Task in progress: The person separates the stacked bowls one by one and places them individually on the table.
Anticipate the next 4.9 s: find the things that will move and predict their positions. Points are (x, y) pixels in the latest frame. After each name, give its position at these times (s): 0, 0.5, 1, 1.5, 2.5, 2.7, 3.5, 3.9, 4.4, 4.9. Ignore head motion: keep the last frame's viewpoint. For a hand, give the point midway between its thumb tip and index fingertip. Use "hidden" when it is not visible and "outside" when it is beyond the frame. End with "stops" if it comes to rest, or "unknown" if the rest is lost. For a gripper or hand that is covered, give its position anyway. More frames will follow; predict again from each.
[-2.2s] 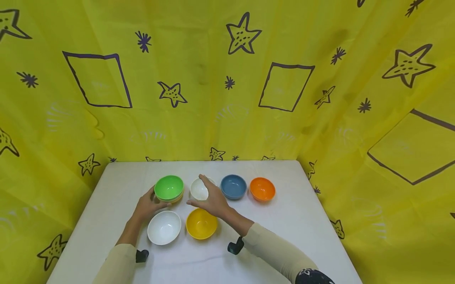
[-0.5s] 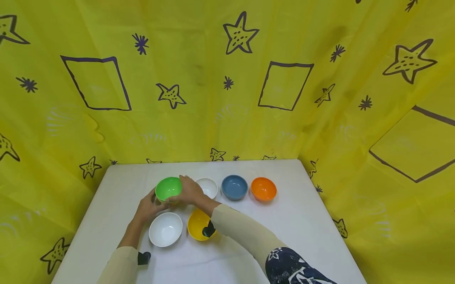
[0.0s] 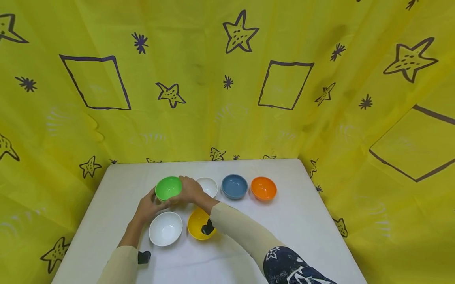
green bowl: (168, 189) (168, 188) (168, 186) (178, 185) (224, 197) (230, 204) (238, 220) (238, 224) (232, 226) (232, 226)
right hand: (175, 191) (175, 192) (174, 189) (183, 187) (228, 198) (235, 204) (242, 221) (244, 221) (246, 213) (229, 198)

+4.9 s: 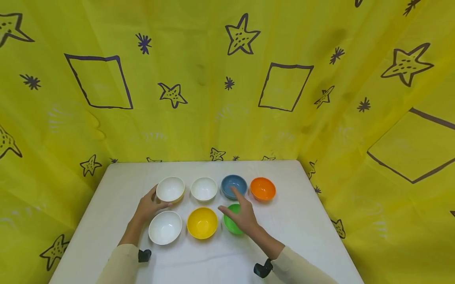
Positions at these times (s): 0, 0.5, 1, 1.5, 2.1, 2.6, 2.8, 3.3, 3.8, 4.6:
right hand: (229, 197) (213, 181) (200, 174) (188, 173) (182, 177) (179, 186) (179, 190) (178, 190) (177, 190) (179, 186)

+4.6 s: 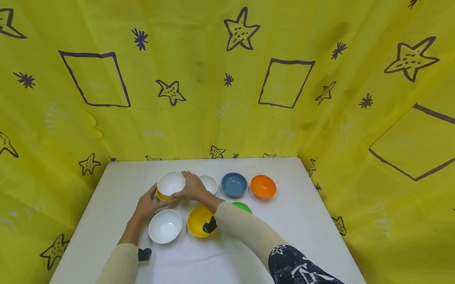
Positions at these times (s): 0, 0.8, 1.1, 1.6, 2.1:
white bowl: (171, 184) (184, 182) (202, 186) (236, 194) (259, 203)
right hand: (178, 185) (190, 185) (206, 188) (242, 197) (267, 208)

